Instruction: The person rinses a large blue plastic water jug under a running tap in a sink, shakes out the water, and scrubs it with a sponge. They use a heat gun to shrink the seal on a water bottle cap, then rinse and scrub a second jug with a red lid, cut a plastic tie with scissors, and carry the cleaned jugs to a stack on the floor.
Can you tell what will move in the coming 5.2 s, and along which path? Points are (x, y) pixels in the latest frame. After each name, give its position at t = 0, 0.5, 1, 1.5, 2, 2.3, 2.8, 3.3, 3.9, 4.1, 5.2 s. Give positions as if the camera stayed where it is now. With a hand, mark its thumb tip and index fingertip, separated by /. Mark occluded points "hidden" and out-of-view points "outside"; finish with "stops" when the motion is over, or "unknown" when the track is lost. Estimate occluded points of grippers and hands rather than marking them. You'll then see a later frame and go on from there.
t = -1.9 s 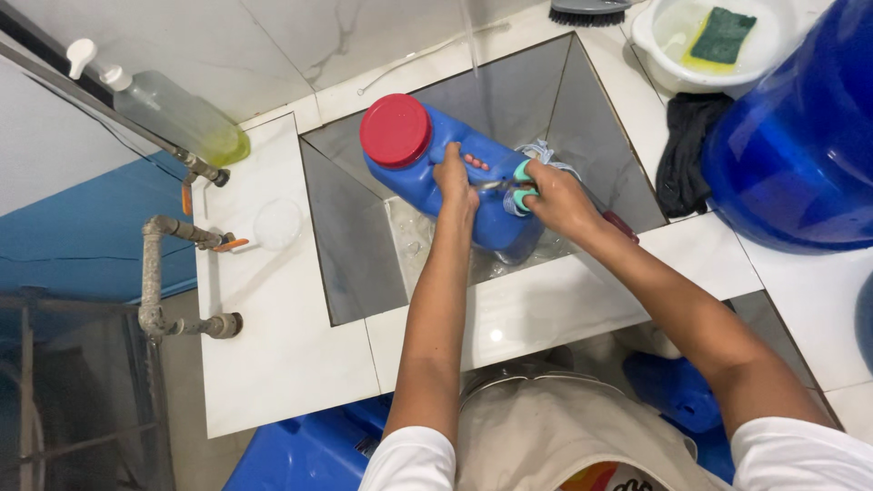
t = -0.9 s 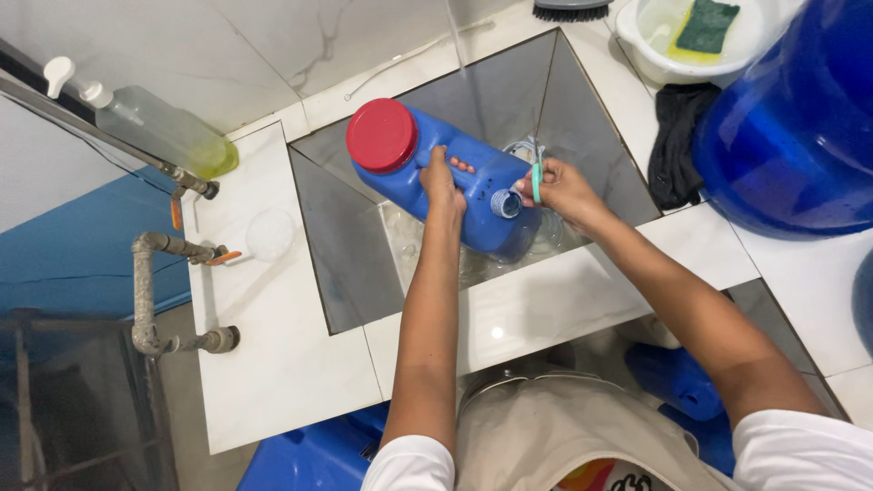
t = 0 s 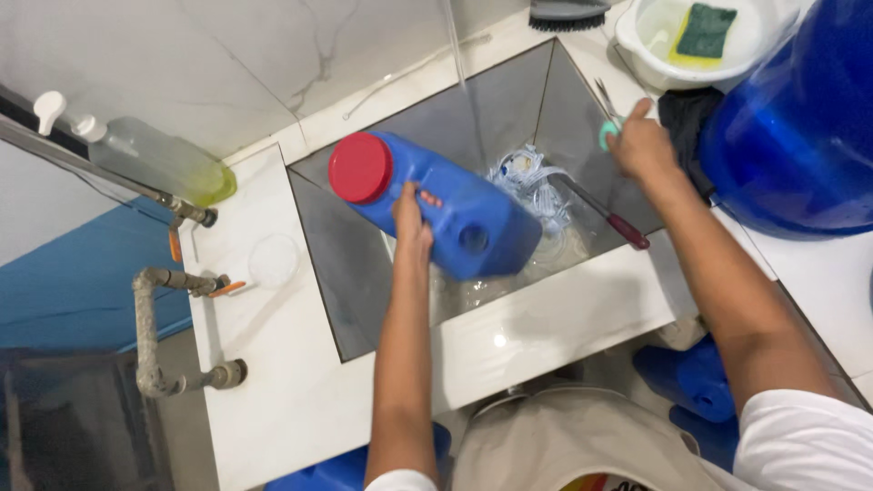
blue plastic water jug: (443, 211) (466, 223) (488, 194) (488, 212) (446, 210) (437, 201) (426, 223) stops
red jug lid: (360, 168) (491, 159) (530, 91) (527, 120) (388, 149) (370, 157) (340, 187) (346, 183) (399, 275) (376, 279) (389, 287)
teal-handled scissors: (608, 119) (643, 136) stops
yellow and green sponge: (704, 34) (691, 36) (502, 104) (469, 135) (436, 165) (419, 222) (461, 226) (458, 205) (472, 178) (386, 120) (455, 166)
left hand: (414, 176)/(420, 182) (458, 220)/(445, 207) (508, 166)/(482, 170) (495, 191)/(470, 195) (408, 196)/(396, 211) (385, 198)/(373, 215) (359, 218)/(354, 237) (352, 221)/(367, 238) (382, 198)/(351, 180) (398, 202)/(382, 186) (375, 192)/(367, 206)
right hand: (609, 132)/(634, 116) (688, 29)/(711, 27) (509, 138)/(503, 104) (468, 159)/(467, 144) (443, 196)/(441, 174) (435, 256)/(416, 240) (461, 234)/(454, 228) (458, 219)/(470, 194) (473, 185)/(478, 175) (401, 158)/(400, 139) (452, 190)/(467, 173)

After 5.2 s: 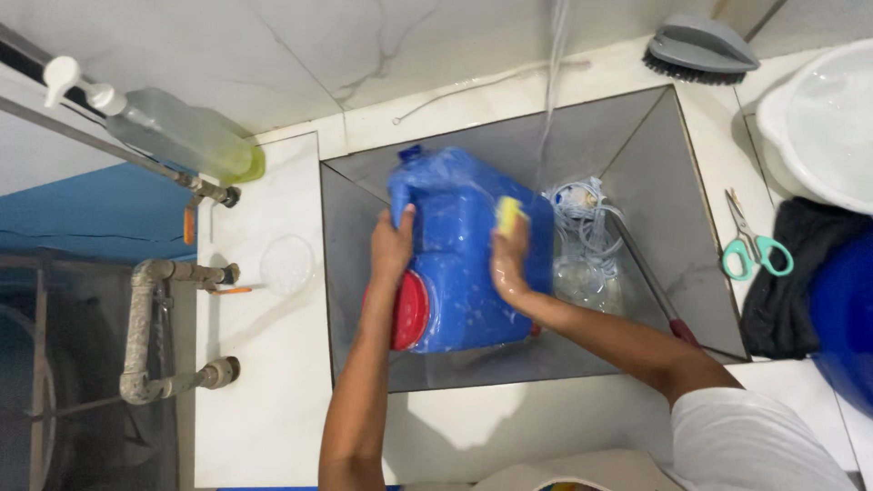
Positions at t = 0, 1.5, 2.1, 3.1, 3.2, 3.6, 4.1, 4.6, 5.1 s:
blue plastic water jug: (467, 252) (516, 244) (533, 234) (506, 244) (512, 238) (545, 220) (544, 238) stops
red jug lid: (405, 311) (432, 257) (578, 229) (517, 147) (554, 136) (605, 132) (629, 196) (639, 167) (624, 175)
yellow and green sponge: (509, 217) outside stops
left hand: (413, 206)/(401, 215) (520, 189)/(508, 160) (522, 157)/(507, 147) (475, 197)/(463, 186) (494, 176)/(488, 164) (567, 170)/(542, 146) (535, 205)/(528, 190) (545, 195)/(538, 186) (542, 196)/(532, 187)
right hand: (498, 219)/(519, 202) (524, 108)/(521, 118) (531, 80)/(521, 96) (535, 84)/(525, 99) (531, 80)/(519, 91) (537, 42)/(545, 42) (566, 198)/(576, 195) (560, 172)/(581, 173) (584, 223)/(575, 143)

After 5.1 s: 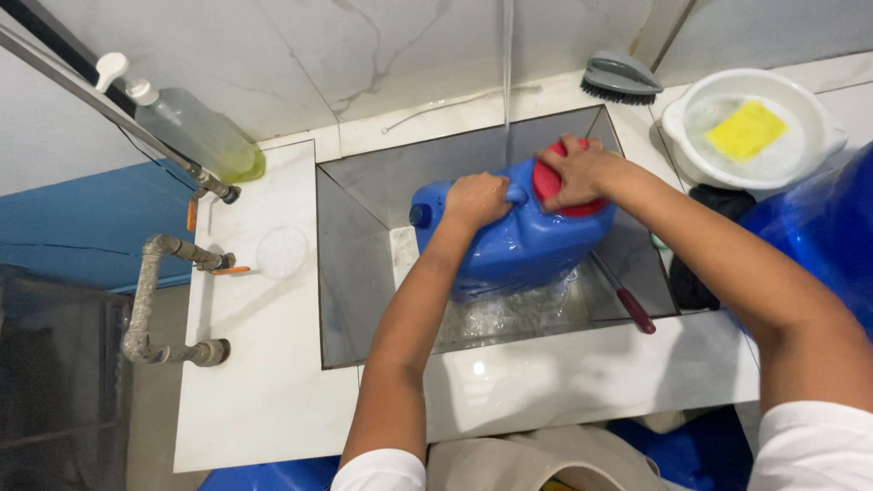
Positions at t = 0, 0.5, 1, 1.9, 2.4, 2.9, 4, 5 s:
blue plastic water jug: (516, 235) (485, 238) (485, 237) (508, 231) (493, 236) (489, 218) (479, 232) (497, 224)
red jug lid: (573, 179) (515, 230) (517, 143) (469, 123) (491, 140) (307, 279) (238, 302) (238, 302)
left hand: (508, 200)/(500, 193) (466, 193)/(472, 182) (454, 205)/(459, 195) (518, 205)/(501, 189) (496, 189)/(483, 178) (489, 206)/(469, 199) (465, 214)/(450, 206) (408, 230)/(415, 233)
right hand: (543, 218)/(534, 155) (541, 274)/(478, 252) (520, 155)/(480, 123) (505, 105)/(496, 107) (497, 126)/(486, 115) (332, 255)/(336, 252) (500, 104)/(493, 111) (483, 198)/(484, 152)

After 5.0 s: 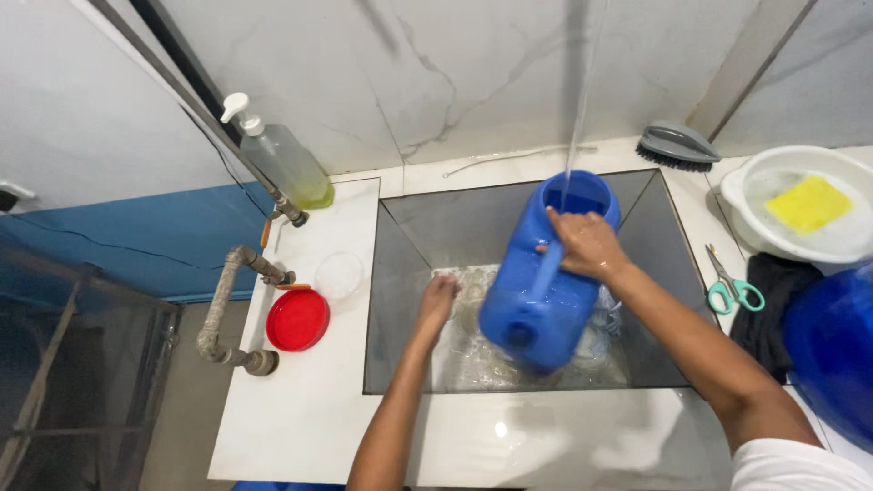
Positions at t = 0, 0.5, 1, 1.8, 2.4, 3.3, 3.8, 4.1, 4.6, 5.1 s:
blue plastic water jug: (548, 276) (506, 213) (461, 185) (440, 176) (501, 202) (542, 212) (565, 255) (574, 262) (584, 269) (571, 273)
left hand: (458, 272)/(463, 276) (396, 287)/(419, 286) (310, 287)/(339, 276) (269, 285)/(295, 271) (419, 127)/(366, 98) (504, 227)/(461, 185) (476, 308)/(461, 267) (490, 302)/(470, 271) (500, 310)/(479, 279) (459, 282)/(455, 253)
right hand: (537, 249)/(542, 205) (557, 88)/(572, 60) unknown

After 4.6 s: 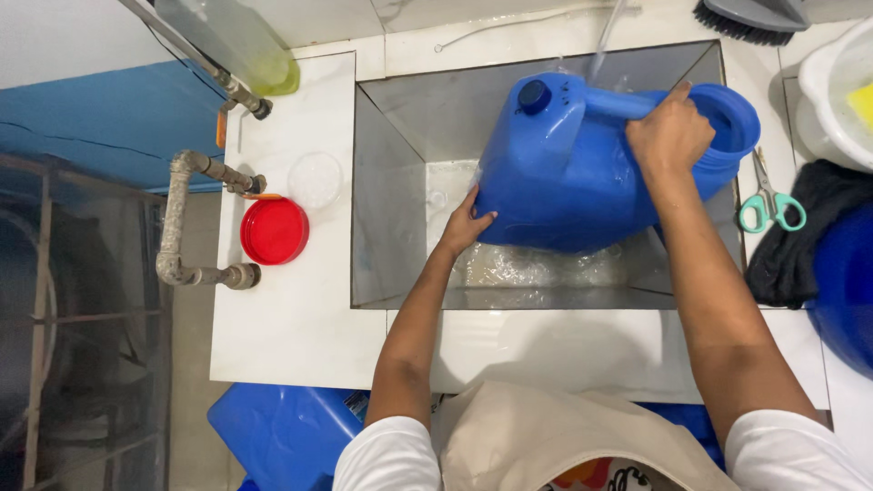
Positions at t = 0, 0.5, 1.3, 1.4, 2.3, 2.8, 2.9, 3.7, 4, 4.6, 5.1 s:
blue plastic water jug: (600, 166) (585, 170) (566, 171) (553, 182) (389, 162) (397, 161) (396, 163) (407, 127) (480, 134) (527, 155) (527, 157)
left hand: (500, 211)/(479, 175) (455, 180)/(452, 145) (570, 134)/(558, 98) (544, 157)/(531, 130) (298, 160)/(258, 185) (296, 156)/(249, 181) (289, 150)/(239, 176) (323, 116)/(271, 147) (432, 122)/(419, 128) (512, 144)/(501, 132) (530, 155)/(514, 132)
right hand: (641, 112)/(692, 80) (614, 117)/(672, 81) (585, 32)/(567, 43) (584, 32)/(570, 46) (534, 87)/(533, 79) (537, 65)/(529, 77) (536, 66)/(530, 80) (562, 51)/(549, 55) (568, 65)/(561, 74) (513, 78)/(538, 105) (511, 25)/(520, 36)

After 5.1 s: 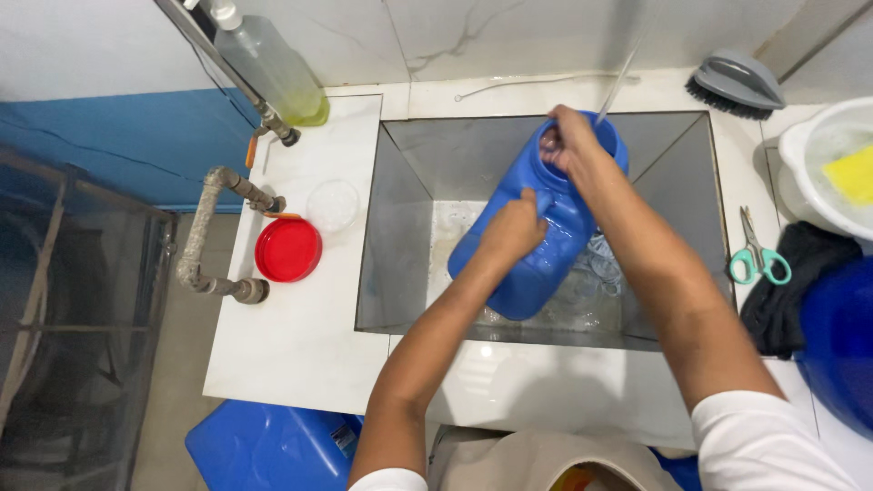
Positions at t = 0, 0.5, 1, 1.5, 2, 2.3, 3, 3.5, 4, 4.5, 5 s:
blue plastic water jug: (539, 221) (540, 223) (545, 219) (545, 220) (543, 221) (535, 218) (547, 269) (554, 266) (554, 268) (524, 227) (562, 211)
left hand: (542, 220)/(528, 199) (535, 221)/(528, 198) (539, 220)/(529, 200) (550, 211)/(536, 203) (557, 188)/(542, 211) (534, 189)/(513, 202) (590, 341)/(550, 333) (577, 364)/(533, 352) (559, 329)/(532, 316) (534, 206)/(505, 213) (571, 171)/(562, 167)
right hand: (532, 113)/(539, 122) (536, 186)/(549, 206) (526, 156)/(530, 173) (528, 152)/(528, 172) (596, 86)/(571, 92) (538, 194)/(561, 198) (581, 298)/(576, 312) (563, 305)/(558, 316) (574, 290)/(574, 301) (584, 101)/(573, 111) (565, 174)/(575, 130)

